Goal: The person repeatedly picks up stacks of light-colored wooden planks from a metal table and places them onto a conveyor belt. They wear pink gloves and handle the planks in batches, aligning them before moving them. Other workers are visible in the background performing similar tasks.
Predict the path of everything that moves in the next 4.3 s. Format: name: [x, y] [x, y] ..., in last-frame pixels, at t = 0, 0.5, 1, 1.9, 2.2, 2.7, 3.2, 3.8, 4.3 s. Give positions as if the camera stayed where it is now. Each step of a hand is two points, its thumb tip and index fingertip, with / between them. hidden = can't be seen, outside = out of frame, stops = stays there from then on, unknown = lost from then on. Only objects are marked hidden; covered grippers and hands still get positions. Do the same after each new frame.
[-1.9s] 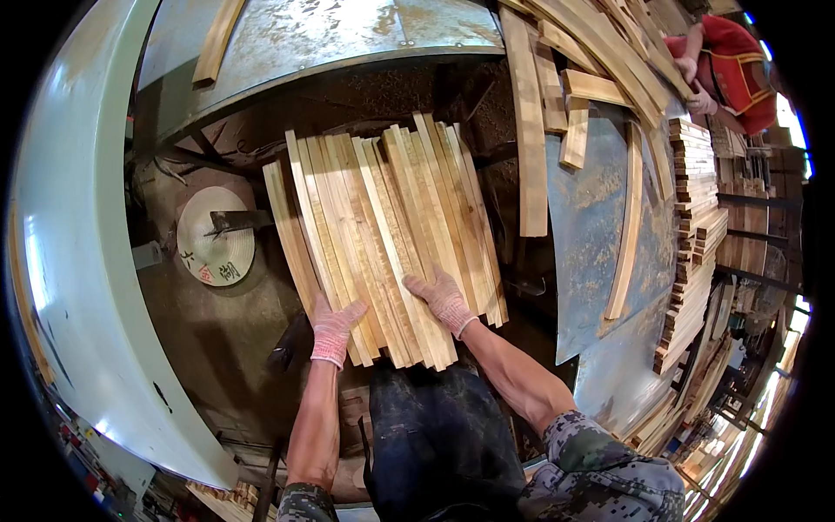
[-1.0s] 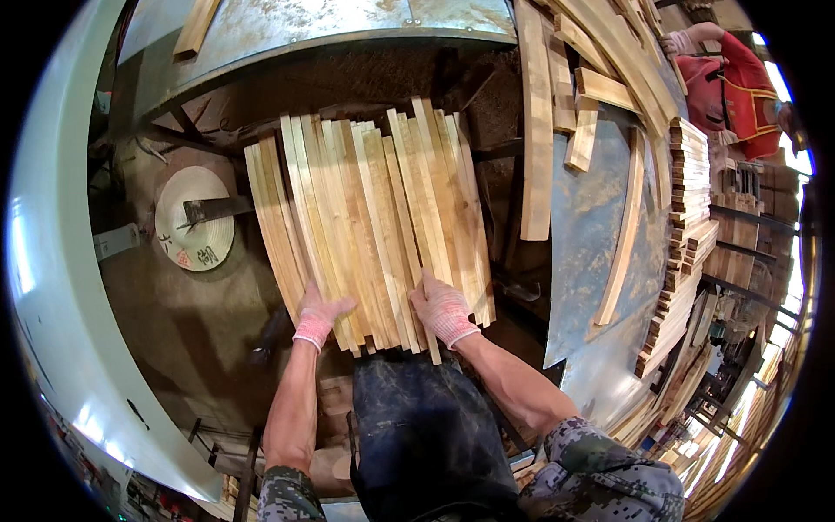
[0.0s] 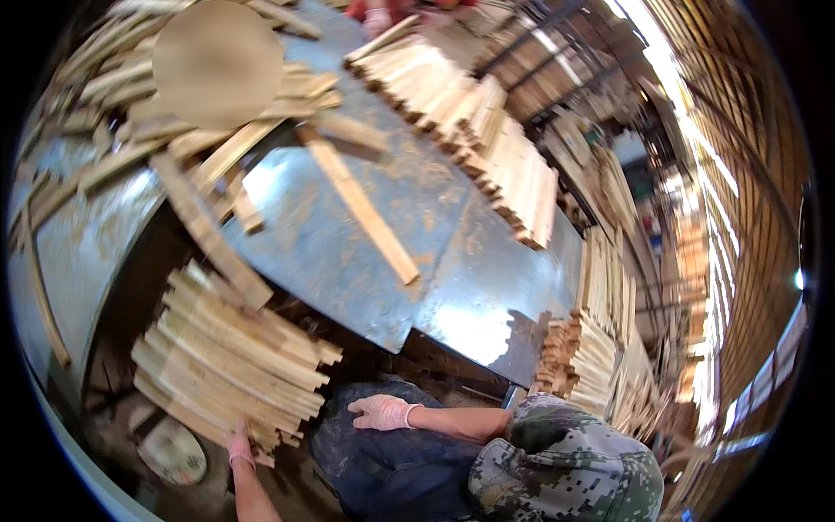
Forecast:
wide batch of pale wooden strips: [511, 176] [511, 176] [511, 176] [523, 188] [521, 206] [486, 293] [469, 338] [456, 362] [466, 360]
left hand: [239, 416]/[244, 425] [359, 347]/[357, 360] [469, 192]/[459, 190] [486, 209]/[475, 183] [473, 230]/[465, 209] [407, 349]/[394, 312] [401, 369]/[375, 366] [397, 370]/[376, 370] [429, 369]/[412, 357]
right hand: [357, 425]/[352, 406] [455, 308]/[455, 292] [543, 243]/[551, 243] [545, 219]/[553, 228] [543, 240]/[542, 250] [512, 338]/[514, 350] [503, 374]/[488, 387] [497, 385]/[477, 389] [509, 384]/[491, 381]

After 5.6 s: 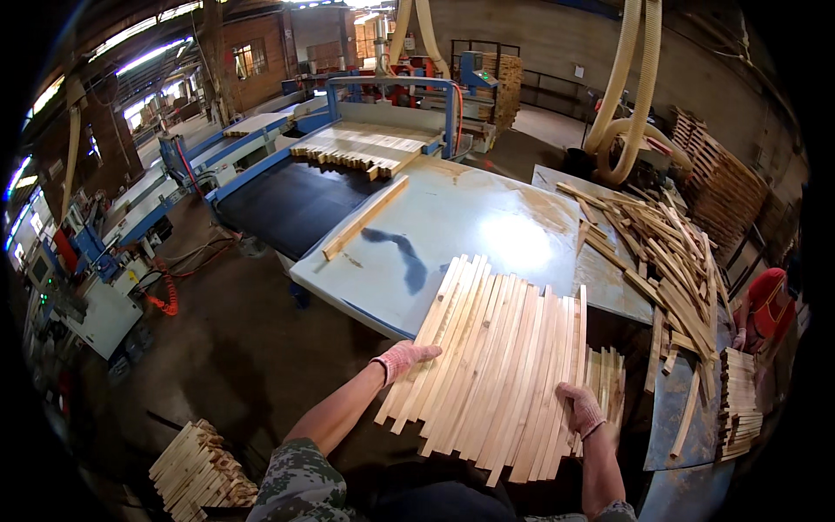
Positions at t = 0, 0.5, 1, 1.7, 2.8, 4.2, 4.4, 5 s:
wide batch of pale wooden strips: [493, 365] [469, 326] [434, 273] [419, 249] [408, 243] [413, 245] [417, 250] [387, 238]
single long wooden strip: [365, 217] [365, 217] [385, 213] [394, 239] [373, 229] [381, 239] [388, 245] [369, 232]
left hand: [441, 351]/[430, 354] [428, 290]/[409, 281] [374, 224]/[358, 210] [370, 231]/[368, 227] [362, 234]/[361, 226] [363, 235]/[362, 224] [365, 235]/[364, 223] [344, 224]/[343, 211]
right hand: [563, 386]/[560, 386] [532, 345]/[539, 342] [488, 286]/[498, 288] [483, 261]/[499, 284] [466, 254]/[482, 272] [475, 259]/[488, 280] [492, 260]/[502, 283] [454, 248]/[462, 272]

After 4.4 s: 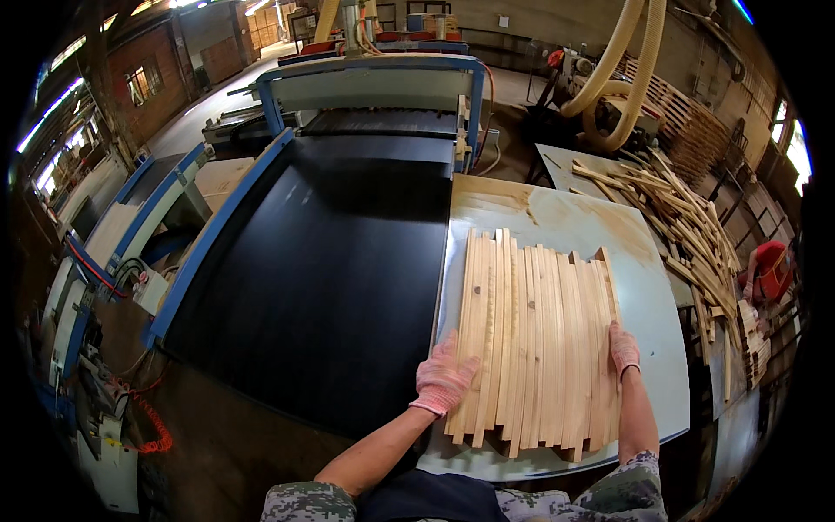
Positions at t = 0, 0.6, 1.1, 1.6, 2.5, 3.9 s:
wide batch of pale wooden strips: [538, 343] [495, 344] [305, 313] [250, 292] hidden hidden
single long wooden strip: [465, 330] [424, 322] [243, 287] [194, 269] hidden hidden
left hand: [477, 360]/[449, 331] [437, 358]/[408, 324] [265, 314]/[248, 292] [229, 296]/[212, 284] [490, 455]/[504, 445] [599, 507]/[594, 506]
right hand: [616, 322]/[619, 337] [587, 329]/[591, 347] [388, 315]/[394, 327] [296, 305]/[298, 305] outside unknown

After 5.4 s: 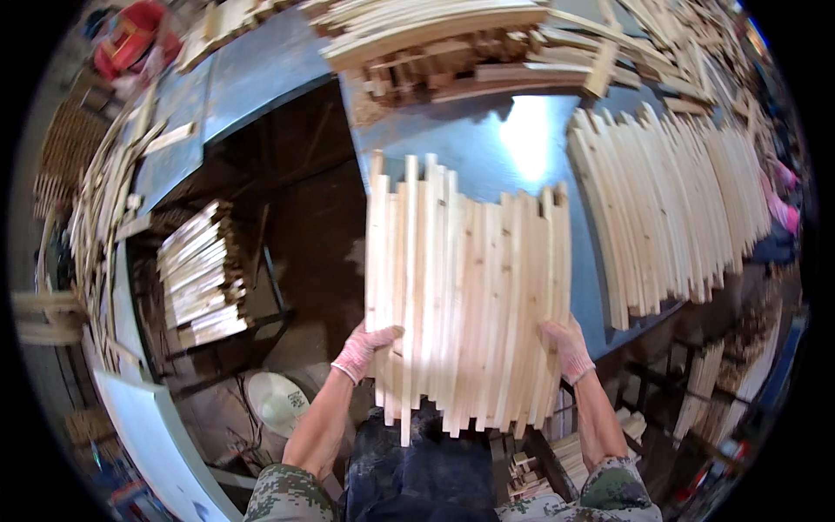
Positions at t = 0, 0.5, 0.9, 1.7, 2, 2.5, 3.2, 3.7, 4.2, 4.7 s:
wide batch of pale wooden strips: [467, 303] [399, 356] [234, 417] [218, 515] outside outside outside stops
left hand: [398, 328]/[396, 320] [348, 397]/[349, 367] [230, 477]/[224, 448] outside outside outside outside outside outside unknown
right hand: [545, 322]/[545, 307] [522, 345]/[516, 335] [320, 401]/[326, 363] [193, 498]/[190, 483] [198, 517]/[194, 507] outside outside outside stops

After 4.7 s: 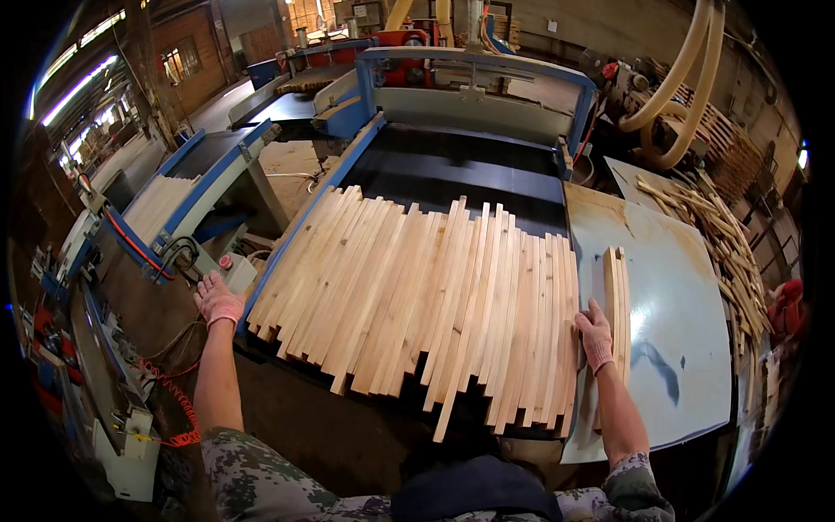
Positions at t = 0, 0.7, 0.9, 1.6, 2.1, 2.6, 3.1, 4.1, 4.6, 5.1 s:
left hand: [240, 290]/[209, 271] [473, 442]/[486, 439] [500, 462]/[508, 463] [584, 499]/[578, 497] [633, 507]/[625, 506] [689, 485]/[682, 486] [694, 464]/[688, 463] [727, 434]/[721, 437] [736, 437]/[729, 439] [756, 428]/[753, 420]
right hand: [578, 317]/[589, 303] [562, 347]/[570, 331] [543, 403]/[539, 383] outside outside outside [639, 515]/[629, 518] [721, 465]/[713, 470] unknown

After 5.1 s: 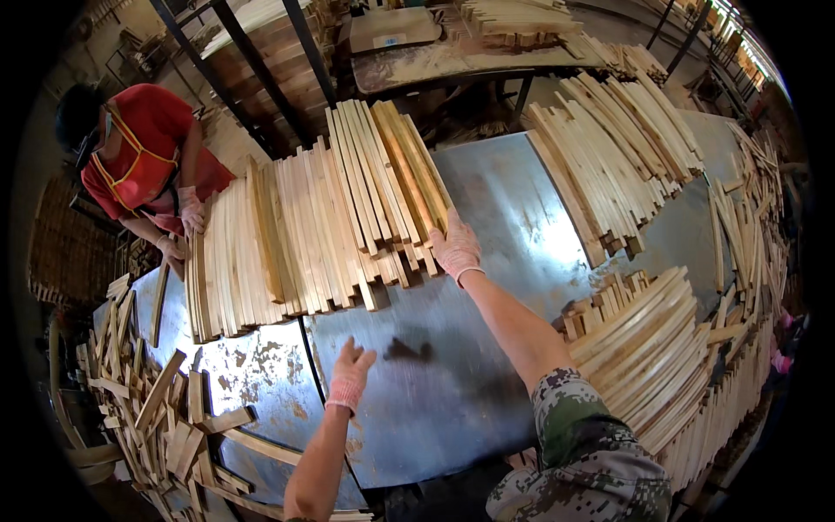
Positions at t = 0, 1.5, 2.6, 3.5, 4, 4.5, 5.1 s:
narrow bundle of wooden strips: [388, 174] [410, 360] [673, 360] [684, 363] [678, 347] stops
wide batch of pale wooden strips: [333, 235] [333, 235] [333, 235] [333, 235] [333, 235] [372, 212] [371, 217]
left hand: [373, 352]/[351, 338] [395, 416]/[386, 394] [674, 425]/[650, 430] [550, 416]/[547, 425] [334, 317]/[321, 316] [348, 317]/[330, 314] [360, 300]/[313, 281]
right hand: [437, 232]/[456, 209] [428, 397]/[452, 377] [706, 367]/[696, 375] [671, 308]/[686, 281] [460, 269]/[478, 240] [472, 232]/[487, 218] [454, 237]/[479, 227]

